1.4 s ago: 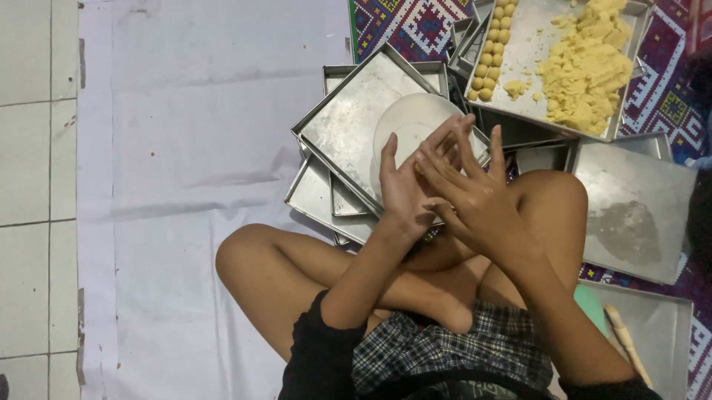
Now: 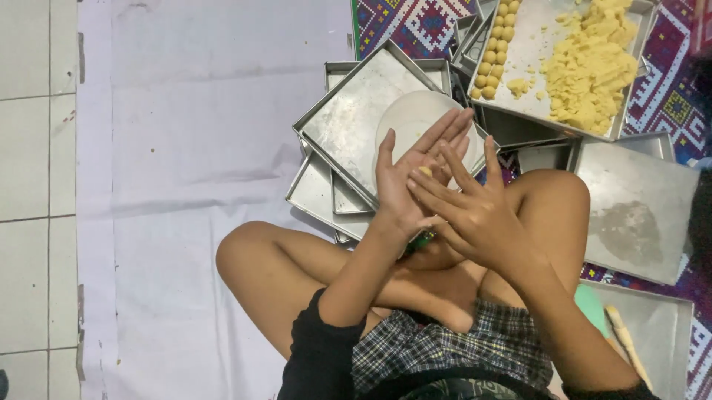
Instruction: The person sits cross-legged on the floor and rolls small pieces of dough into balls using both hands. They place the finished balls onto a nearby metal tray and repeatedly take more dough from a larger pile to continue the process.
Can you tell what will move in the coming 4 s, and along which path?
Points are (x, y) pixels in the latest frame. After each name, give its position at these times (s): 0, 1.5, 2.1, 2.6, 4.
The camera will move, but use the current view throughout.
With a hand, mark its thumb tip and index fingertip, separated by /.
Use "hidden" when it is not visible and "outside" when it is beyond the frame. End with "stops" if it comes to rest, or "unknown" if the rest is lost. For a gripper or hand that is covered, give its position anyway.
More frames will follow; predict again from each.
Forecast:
right hand: (417, 226)/(409, 186) (433, 213)/(427, 168) (440, 199)/(449, 156) (425, 201)/(424, 166) (414, 214)/(407, 177)

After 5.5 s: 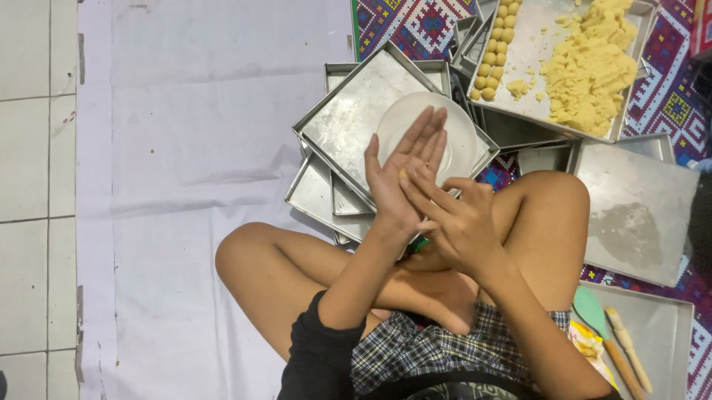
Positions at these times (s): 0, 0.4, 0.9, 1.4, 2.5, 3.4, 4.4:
left hand: (373, 135)/(429, 110) (380, 136)/(440, 112) (379, 136)/(445, 112) (373, 134)/(437, 108) (364, 135)/(427, 106) (366, 138)/(428, 107) (378, 142)/(440, 111)
right hand: (413, 230)/(402, 186) (420, 225)/(404, 182) (428, 210)/(416, 165) (418, 208)/(417, 162) (412, 222)/(403, 177) (432, 205)/(413, 166) (418, 232)/(414, 166)

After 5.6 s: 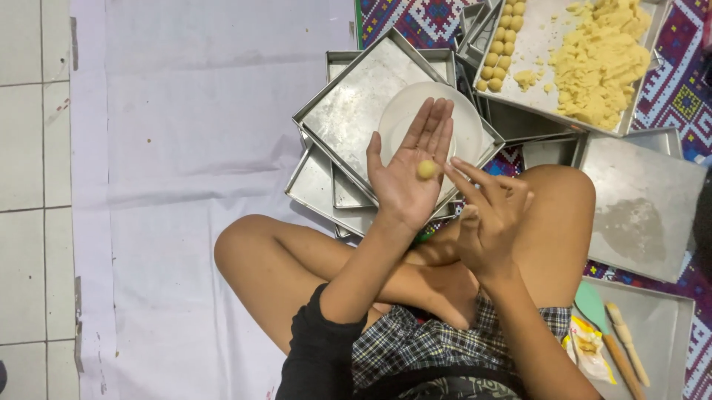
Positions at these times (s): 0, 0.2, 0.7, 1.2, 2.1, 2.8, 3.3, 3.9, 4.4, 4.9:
small yellow dough ball: (426, 169) (404, 158) (418, 169) (421, 168) (425, 167) (419, 165) (416, 167) stops
left hand: (378, 133)/(430, 103) (377, 131)/(434, 104) (378, 134)/(440, 106) (380, 135)/(440, 108) (376, 137)/(439, 105) (375, 136)/(441, 106) (370, 130)/(434, 102) (382, 132)/(450, 108) (372, 132)/(437, 104) (381, 133)/(445, 106)
right hand: (468, 213)/(444, 164) (453, 219)/(435, 170) (435, 216)/(423, 167) (419, 215)/(408, 175) (458, 215)/(428, 162) (445, 201)/(417, 159) (449, 203)/(417, 171) (435, 204)/(418, 159) (439, 196)/(418, 165) (417, 204)/(410, 170)

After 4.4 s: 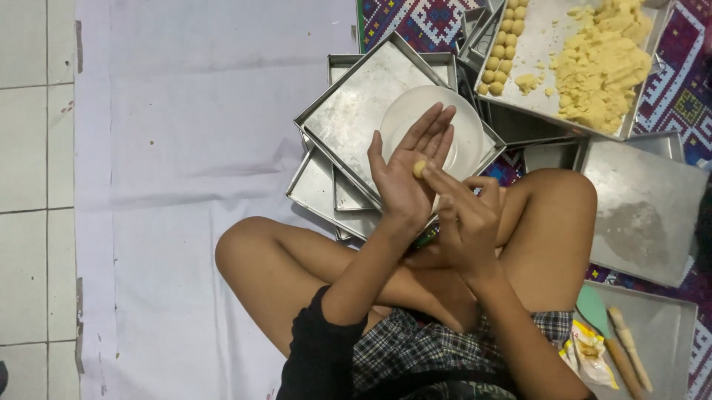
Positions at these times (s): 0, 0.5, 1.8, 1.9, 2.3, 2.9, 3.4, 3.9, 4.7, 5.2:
small yellow dough ball: (419, 169) (415, 168) (421, 174) (415, 169) (420, 169) (429, 168) (422, 168) (433, 168) outside outside
left hand: (374, 134)/(439, 106) (383, 135)/(447, 109) (371, 137)/(435, 105) (375, 139)/(440, 108) (386, 144)/(451, 114) (385, 141)/(453, 111) (385, 132)/(447, 109) (388, 126)/(452, 109) (338, 108)/(384, 87) (348, 106)/(387, 85)
right hand: (440, 198)/(420, 167) (419, 207)/(412, 173) (462, 212)/(424, 179) (436, 217)/(417, 176) (437, 215)/(417, 168) (464, 209)/(436, 164) (425, 187)/(425, 167) (433, 178)/(437, 161) outside outside

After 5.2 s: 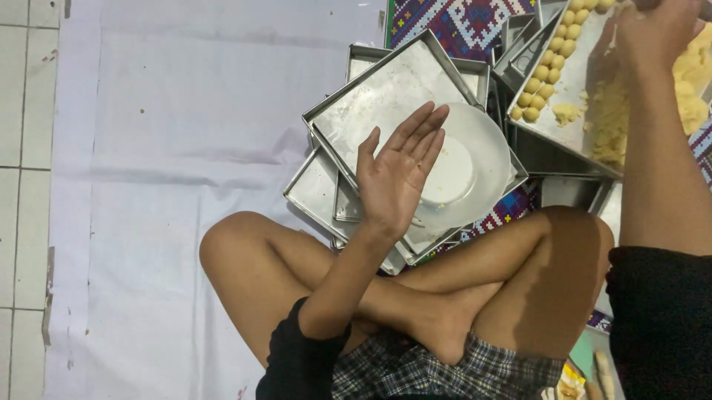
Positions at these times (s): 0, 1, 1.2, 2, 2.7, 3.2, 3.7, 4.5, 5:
left hand: (380, 126)/(430, 106) (362, 126)/(409, 99) (362, 133)/(409, 105) (363, 140)/(409, 111) (363, 140)/(408, 112) (365, 138)/(412, 112) stops
right hand: (637, 11)/(645, 3) (649, 40)/(655, 21) (654, 85)/(657, 62) (609, 127)/(621, 81) (606, 109)/(607, 100) (611, 100)/(611, 94) (602, 106)/(592, 97) (591, 132)/(561, 111) (584, 123)/(560, 124)

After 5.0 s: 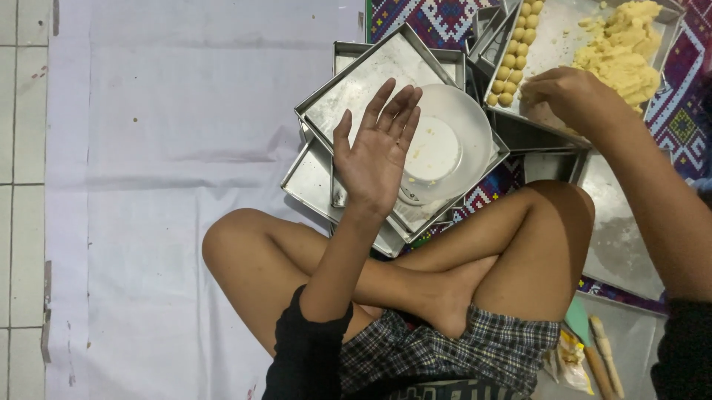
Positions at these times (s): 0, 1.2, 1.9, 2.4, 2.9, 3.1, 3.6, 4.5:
right hand: (543, 93)/(524, 98) (559, 85)/(545, 71) (558, 80)/(553, 74) (573, 69)/(563, 71) (560, 81)/(560, 65) (552, 74)/(555, 62) (537, 76)/(535, 61) (532, 77)/(521, 87)

